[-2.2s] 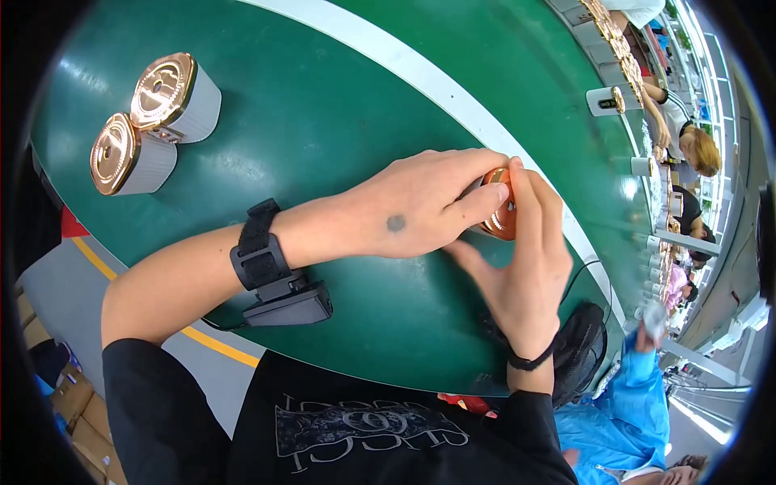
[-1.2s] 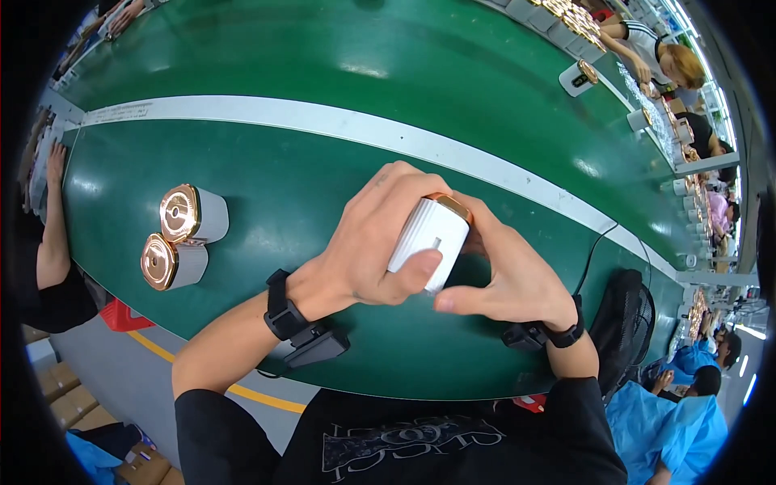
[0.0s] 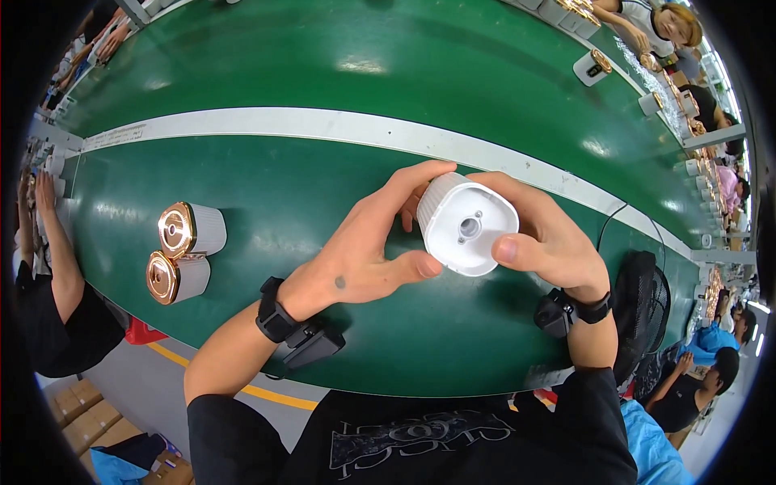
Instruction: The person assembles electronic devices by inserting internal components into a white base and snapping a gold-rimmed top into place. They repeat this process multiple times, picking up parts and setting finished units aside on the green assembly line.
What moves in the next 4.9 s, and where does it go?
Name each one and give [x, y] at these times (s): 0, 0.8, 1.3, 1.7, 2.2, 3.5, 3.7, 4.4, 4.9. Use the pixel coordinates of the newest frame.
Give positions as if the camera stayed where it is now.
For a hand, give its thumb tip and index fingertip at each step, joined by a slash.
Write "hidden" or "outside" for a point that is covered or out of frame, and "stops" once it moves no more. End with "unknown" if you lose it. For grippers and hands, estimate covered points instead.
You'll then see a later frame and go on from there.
white ribbed device with gold top: [467, 224] [486, 198] [495, 183] [421, 233] [398, 293] [524, 117] [532, 110] [624, 180] [624, 180]
left hand: [445, 272]/[441, 163] [460, 256]/[461, 180] [452, 263]/[464, 163] [431, 426]/[464, 198] outside/[419, 349] [247, 191]/[205, 143] [157, 152]/[142, 159] unknown
right hand: [482, 250]/[454, 193] [545, 171]/[444, 204] [557, 145]/[447, 225] [508, 206]/[396, 291] [425, 426]/[497, 403] [518, 48]/[513, 70] [535, 49]/[534, 59] [606, 8]/[614, 24] outside

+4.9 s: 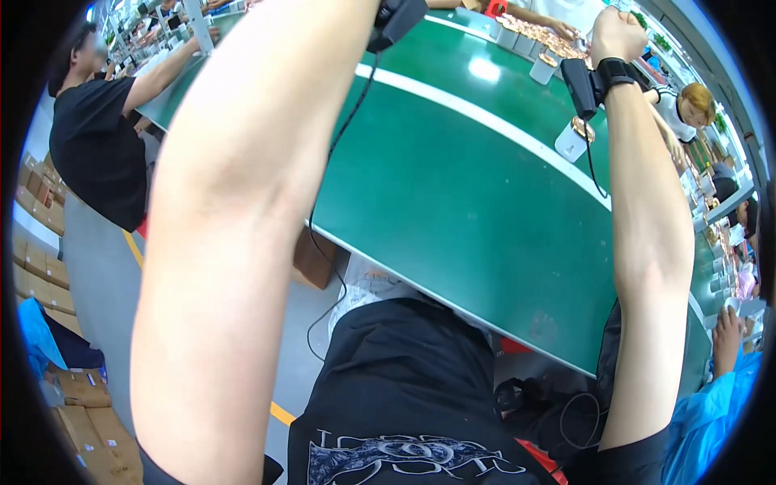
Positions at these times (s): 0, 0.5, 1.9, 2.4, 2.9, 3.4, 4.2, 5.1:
left hand: outside outside [444, 54]/[431, 31] [447, 57]/[447, 46] [447, 52]/[445, 48] [445, 56]/[446, 53] [493, 86]/[495, 99] [493, 96]/[486, 90]
right hand: [611, 11]/[609, 23] outside [419, 86]/[411, 101] [452, 56]/[439, 80] [461, 39]/[462, 48] [454, 53]/[454, 58] [448, 62]/[453, 67] [449, 64]/[454, 68]

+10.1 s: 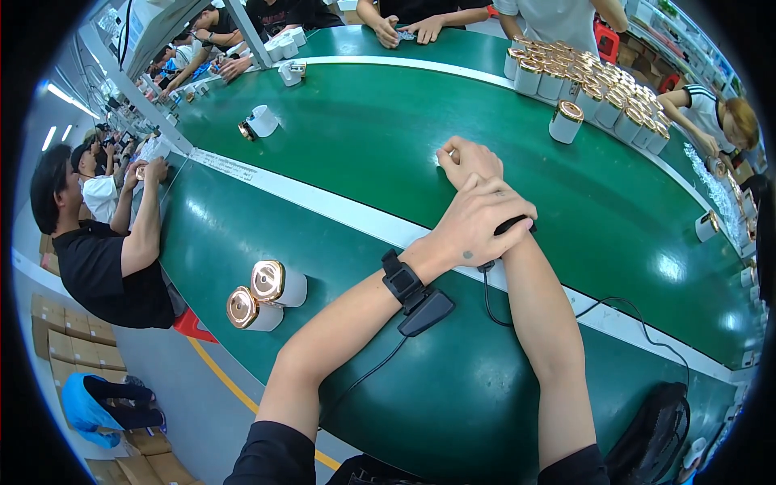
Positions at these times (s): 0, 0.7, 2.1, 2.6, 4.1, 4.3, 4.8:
white ribbed device base: [262, 120] [262, 120] [262, 120] [262, 120] [466, 248] [481, 303] [452, 301]
gold-rimmed device top: [246, 130] [246, 130] [246, 130] [246, 130] [492, 226] [519, 285] [484, 276]
left hand: [525, 225]/[524, 217] [537, 240]/[519, 235] [525, 220]/[520, 214] [352, 124]/[324, 114] [468, 248]/[441, 202] [478, 298]/[463, 244] [474, 316]/[473, 252]
right hand: [441, 153]/[448, 157] [433, 157]/[442, 158] [437, 154]/[446, 157] [447, 152]/[456, 157] [477, 154]/[450, 168] [490, 231]/[463, 234] [504, 254]/[491, 247]

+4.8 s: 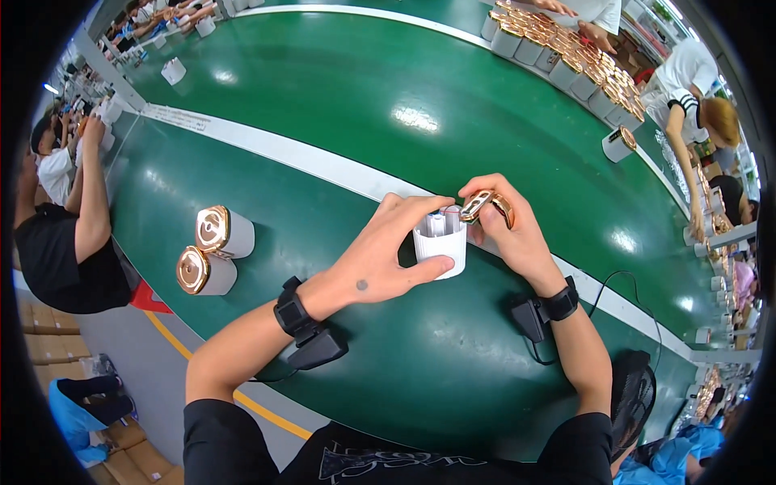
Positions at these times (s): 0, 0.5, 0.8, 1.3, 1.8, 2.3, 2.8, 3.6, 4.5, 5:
white ribbed device base: [440, 242] [430, 249] [426, 252] [431, 258] [428, 259] [441, 253] [435, 254] [439, 242] [420, 251] [421, 254]
gold-rimmed device top: [489, 207] [438, 239] [396, 243] [393, 253] [348, 243] [410, 203] [389, 204] [401, 196] [400, 221] [411, 231]
left hand: [442, 271]/[442, 202] [447, 280]/[444, 218] [450, 282]/[443, 222] [451, 284]/[450, 227] [456, 291]/[448, 233] [448, 289]/[447, 235] [442, 296]/[447, 231] [440, 276]/[441, 229] [441, 280]/[444, 221] [442, 286]/[450, 225]
right hand: [478, 204]/[461, 198] [493, 209]/[471, 203] [478, 247]/[465, 210] [453, 271]/[463, 222] [485, 246]/[466, 223] [493, 200]/[477, 212] [476, 220]/[472, 216] [468, 218]/[481, 207] [455, 249]/[471, 214] [448, 268]/[462, 214]

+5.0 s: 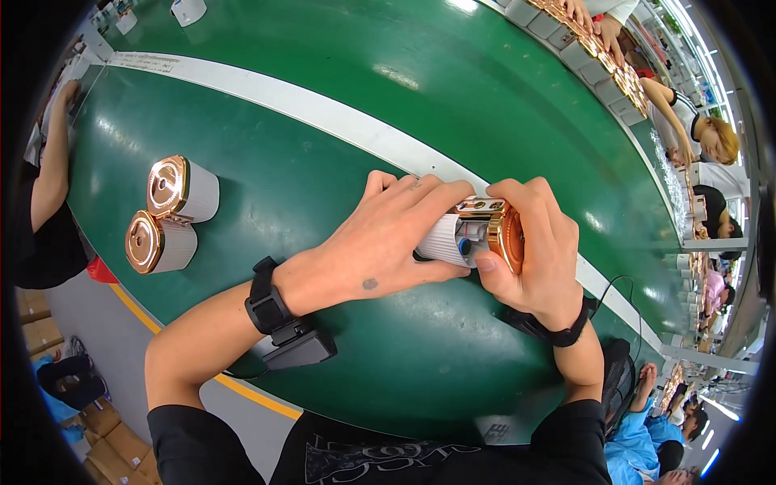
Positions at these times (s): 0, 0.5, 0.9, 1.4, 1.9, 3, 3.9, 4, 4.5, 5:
white ribbed device base: [449, 238] [449, 240] [450, 240] [451, 239] [448, 238] [485, 244] [484, 243] [484, 245] [493, 239] [498, 242]
gold-rimmed device top: [507, 235] [505, 236] [504, 242] [511, 236] [491, 239] [488, 191] [468, 195] [467, 198] [484, 192] [488, 196]
left hand: [450, 267]/[467, 198] [452, 269]/[468, 198] [449, 266]/[467, 195] [451, 267]/[469, 198] [447, 266]/[466, 194] [485, 280]/[475, 160] [467, 312]/[474, 175] [471, 314]/[475, 178] [474, 294]/[474, 184] [481, 299]/[481, 192]
right hand: [466, 252]/[492, 191] [466, 253]/[490, 193] [461, 260]/[487, 194] [471, 255]/[495, 193] [457, 258]/[477, 192] [438, 300]/[512, 162] [478, 267]/[493, 164] [476, 268]/[490, 167] [485, 249]/[503, 178] [489, 254]/[505, 184]

